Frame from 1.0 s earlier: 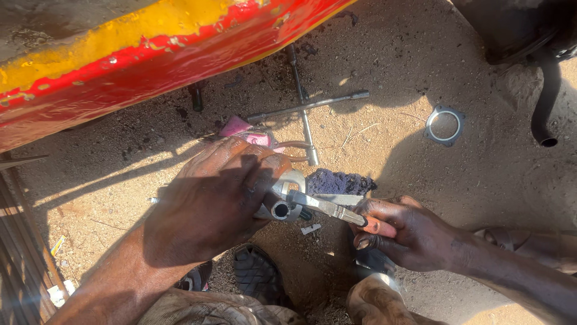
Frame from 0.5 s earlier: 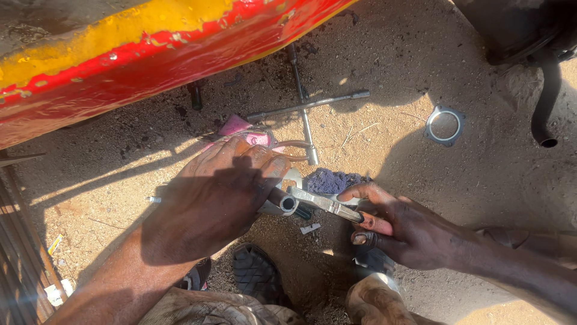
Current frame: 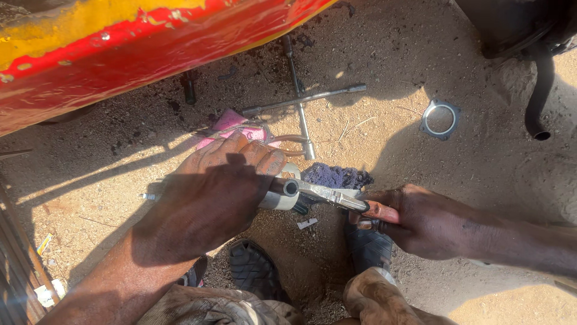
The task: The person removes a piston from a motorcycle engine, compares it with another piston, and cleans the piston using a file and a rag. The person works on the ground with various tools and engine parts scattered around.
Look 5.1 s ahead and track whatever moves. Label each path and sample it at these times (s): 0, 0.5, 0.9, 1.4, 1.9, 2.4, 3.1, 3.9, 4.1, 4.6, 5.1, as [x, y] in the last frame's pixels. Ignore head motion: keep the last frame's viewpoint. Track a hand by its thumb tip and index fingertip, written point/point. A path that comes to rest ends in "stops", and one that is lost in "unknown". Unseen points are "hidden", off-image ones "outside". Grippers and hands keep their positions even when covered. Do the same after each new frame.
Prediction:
silver piston with protruding wrist pin: [280, 188] [283, 190] [283, 191] [281, 177] [285, 179] [289, 184] [290, 186] [290, 189] [288, 183] [280, 163] [282, 165]
pliers with orange-red handles: [347, 201] [352, 203] [355, 202] [359, 197] [350, 204] [346, 209] [343, 210] [340, 207] [338, 200] [364, 187] [356, 179]
left hand: [239, 201]/[267, 194] [251, 203]/[284, 197] [261, 186]/[293, 166] [254, 174]/[274, 146] [257, 185]/[285, 143] [258, 183]/[293, 156] [267, 191]/[287, 161] [252, 201]/[288, 168] [264, 187]/[283, 156] [267, 179]/[278, 130] [259, 192]/[283, 136]
right hand: [372, 223]/[368, 227] [380, 226]/[378, 227] [396, 230]/[390, 219] [379, 235]/[360, 218] [366, 234]/[339, 184] [368, 233]/[335, 187] [370, 235]/[351, 212] [369, 221]/[344, 192] [358, 218]/[338, 198] [372, 212]/[360, 167] [375, 201]/[365, 158]

